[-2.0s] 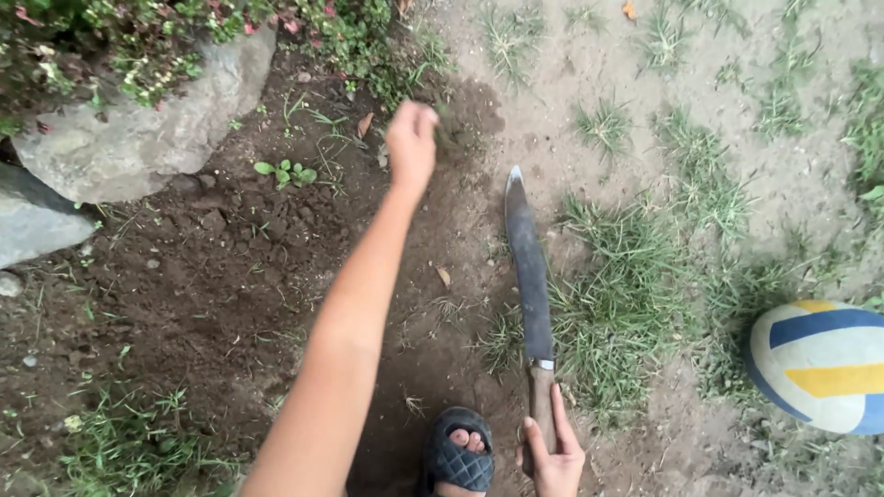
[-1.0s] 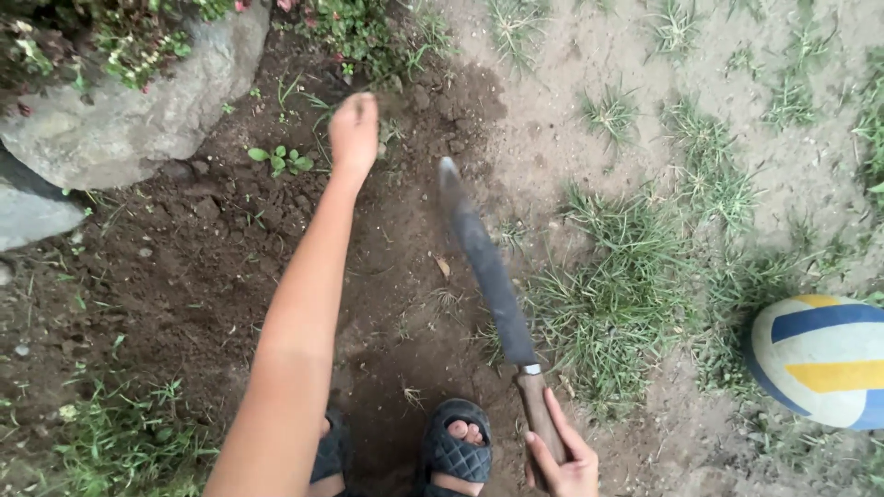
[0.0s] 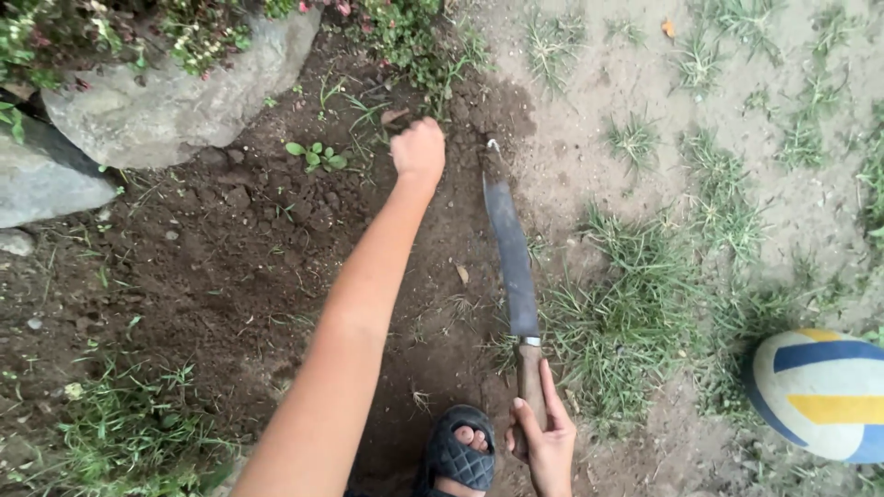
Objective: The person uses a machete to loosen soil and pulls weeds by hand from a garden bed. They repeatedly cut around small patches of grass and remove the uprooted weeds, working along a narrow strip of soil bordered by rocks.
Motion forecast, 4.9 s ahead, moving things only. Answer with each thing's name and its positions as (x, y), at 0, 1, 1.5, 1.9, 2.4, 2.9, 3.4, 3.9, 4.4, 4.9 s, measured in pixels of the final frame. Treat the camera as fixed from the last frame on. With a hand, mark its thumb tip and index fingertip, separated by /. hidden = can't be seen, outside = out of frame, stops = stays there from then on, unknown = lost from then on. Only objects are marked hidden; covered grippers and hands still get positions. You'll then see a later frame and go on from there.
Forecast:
machete with wooden handle: (521, 297) (511, 292) (512, 289) (504, 287) (501, 293) (502, 302) (495, 302) (484, 326) (604, 431) outside
small broadleaf weed: (316, 156) (316, 156) (316, 156) (316, 156) (300, 176) (305, 191) (236, 169) (183, 459) hidden hidden
thin grass sprig: (329, 91) (329, 91) (326, 90) (291, 102) hidden hidden hidden hidden hidden hidden
left hand: (425, 132)/(420, 132) (364, 110)/(364, 107) (337, 99)/(314, 112) (296, 115)/(299, 114) (312, 160)/(314, 176) (329, 176)/(308, 164) (287, 151)/(291, 156) (218, 438)/(181, 392) (559, 428)/(591, 395) (603, 458)/(635, 435)
right hand: (517, 409)/(545, 365) (508, 402)/(535, 358) (506, 400)/(534, 356) (496, 399)/(525, 354) (492, 404)/(521, 358) (490, 406)/(520, 360) (485, 409)/(514, 362) (478, 438)/(487, 413) outside outside

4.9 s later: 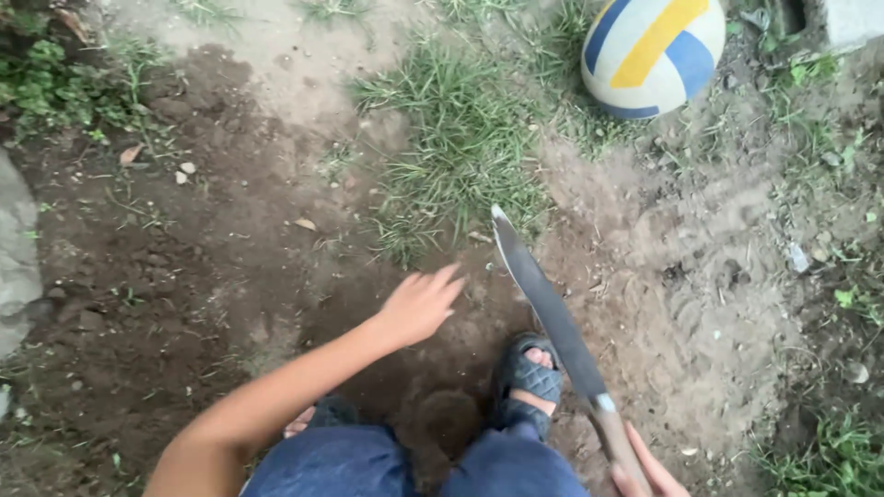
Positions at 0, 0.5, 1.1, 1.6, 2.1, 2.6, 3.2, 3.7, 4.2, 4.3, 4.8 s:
machete with wooden handle: (575, 352) (543, 295) (580, 338) (547, 283) (549, 301) (539, 283) (561, 293) (538, 277) (514, 288) (549, 307) (504, 294)
left hand: (445, 311)/(455, 276) (384, 296)/(380, 289) (410, 288)/(406, 281) (469, 284)/(474, 280) (564, 267)/(539, 290) (550, 245)/(529, 261) (561, 281)/(561, 278) (546, 268)/(529, 272) (529, 267)/(513, 274) (564, 284)/(546, 294) (504, 267)/(501, 267)
right hand: (613, 471)/(624, 425) (562, 370)/(575, 336) (616, 422)/(621, 380) (572, 351)/(582, 321) (599, 385)/(604, 332) (584, 352)/(583, 310) (620, 378)/(621, 331) (578, 355)/(584, 323) (550, 361)/(556, 323) (595, 399)/(597, 353) (525, 348)/(536, 315)

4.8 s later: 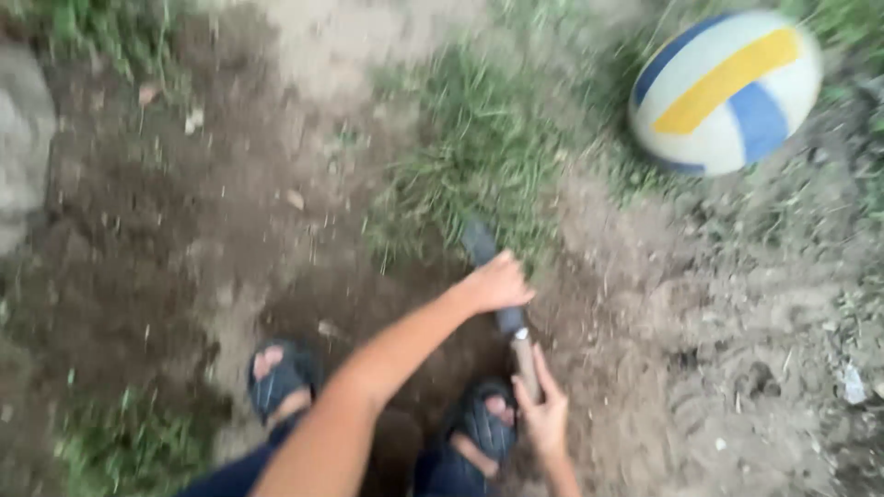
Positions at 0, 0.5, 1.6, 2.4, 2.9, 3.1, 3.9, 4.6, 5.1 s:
machete with wooden handle: (508, 315) (513, 350) (506, 295) (546, 294) (542, 298) (546, 296) (522, 304) (540, 322) (539, 277)
spiky grass tuft with runners: (418, 184) hidden (337, 219) (340, 126) (355, 113) stops
small grass tuft with soil root: hidden hidden hidden hidden (474, 134) (470, 140) (450, 138) (454, 138) (457, 157)
left hand: (515, 284)/(512, 284) (445, 195)/(433, 151) (313, 246)/(304, 250) (363, 177)/(329, 148) (470, 149)/(466, 150) (468, 152)/(457, 157) (434, 160)/(434, 162) (448, 152)/(438, 168) (450, 161)/(448, 174)
right hand: (519, 379)/(538, 345) (524, 460)/(551, 433) (515, 404)/(531, 380) (519, 412)/(527, 401) (529, 413)/(536, 395) (534, 409)/(542, 388) (525, 404)/(551, 357) (552, 439)/(578, 399) (550, 347)/(568, 317)

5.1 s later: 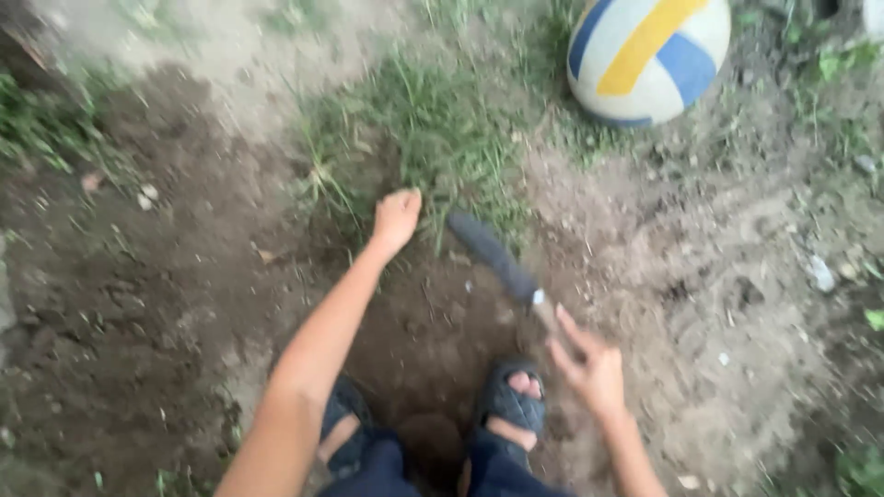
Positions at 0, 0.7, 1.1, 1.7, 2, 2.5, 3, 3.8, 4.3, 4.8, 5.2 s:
machete with wooden handle: (521, 280) (451, 289) (529, 323) (525, 378) (531, 382) (517, 376) (531, 396) (497, 353) (534, 358) (539, 328) (522, 331)
spiky grass tuft with runners: (318, 171) (318, 171) (318, 171) (318, 171) (318, 171) (318, 171) (318, 171) (318, 171) (318, 171) (318, 171) (305, 239)
small grass tuft with soil root: (418, 197) (219, 290) (257, 172) stops
short grass tuft: (337, 322) (337, 322) (337, 322) (337, 322) (337, 322) (337, 322) (337, 322) (337, 322) (342, 322) (346, 322) (228, 351)
left hand: (413, 192)/(414, 204) (226, 275)/(227, 282) (301, 238)/(282, 212) (479, 361)/(486, 337) (518, 355)/(514, 360) (491, 356)/(487, 354) (503, 361)/(500, 360) (468, 334)/(462, 327) (403, 309)/(374, 282) (370, 303)/(357, 314) (284, 299)/(277, 288)
right hand: (548, 342)/(556, 310) (494, 397)/(506, 361) (575, 443)/(585, 383) (597, 458)/(592, 405) (618, 486)/(613, 428) (584, 454)/(579, 413) (606, 488)/(607, 434) (554, 428)/(551, 384) (576, 473)/(592, 429) (550, 425)/(562, 388) (534, 423)/(546, 385)

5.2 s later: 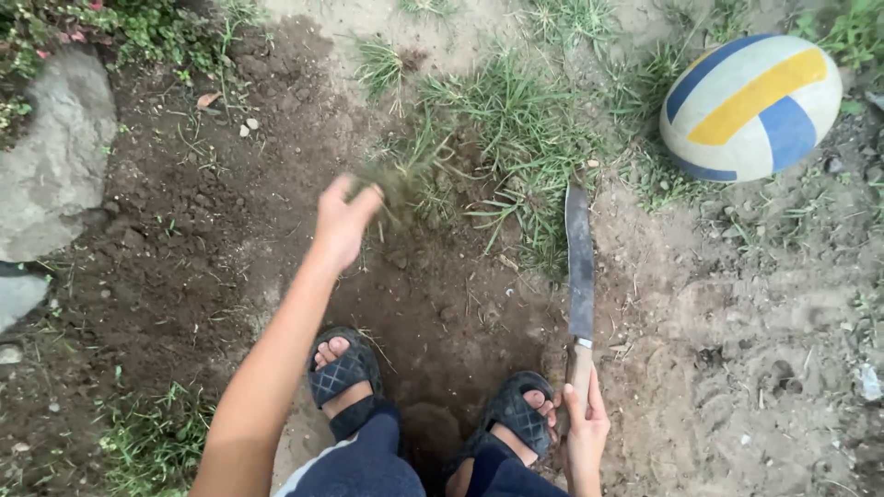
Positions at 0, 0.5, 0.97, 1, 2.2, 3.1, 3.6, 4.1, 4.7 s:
machete with wooden handle: (581, 304) (582, 286) (537, 258) (529, 260) (361, 326) (713, 466) (610, 363) (723, 444) (587, 350)
spiky grass tuft with runners: (403, 163) (415, 140) (391, 76) (391, 77) hidden hidden hidden hidden hidden
left hand: (384, 199)/(380, 188) (406, 154)/(403, 129) (400, 105)/(398, 64) (399, 106)/(396, 72) (248, 356)/(236, 327) (709, 420)/(675, 396) (607, 325)/(598, 307) (698, 381)/(671, 363) (581, 306)/(572, 290)
right hand: (570, 389)/(589, 361) (566, 375)/(591, 349) (539, 372)/(568, 334) (532, 370)/(561, 333) (422, 417)/(422, 374) unknown

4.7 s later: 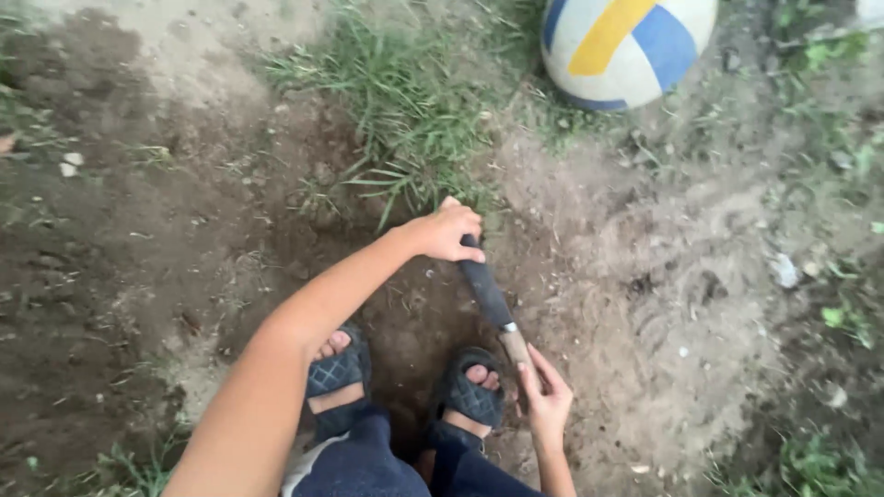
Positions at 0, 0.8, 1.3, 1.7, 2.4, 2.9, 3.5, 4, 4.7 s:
machete with wooden handle: (490, 301) (518, 289) (518, 336) (529, 288) (512, 291) (561, 390) (533, 364) (582, 453) (537, 391)
large long-bladed grass clump: (412, 174) (412, 174) (412, 174) (397, 155) (150, 206) (222, 209) stops
left hand: (477, 260)/(466, 247) (493, 248)/(487, 229) (449, 208)/(449, 209) (404, 180)/(384, 171) (191, 231)/(176, 254) (487, 308)/(489, 282) (514, 298)/(503, 298) (559, 371)/(541, 373) (485, 293)/(481, 280)
right hand: (522, 374)/(529, 350) (546, 353)/(555, 321) (528, 435)/(549, 405) (531, 385)/(552, 355) (520, 386)/(537, 353) outside/(620, 457) (565, 460)/(574, 425) outside/(614, 493) (582, 492)/(605, 457)

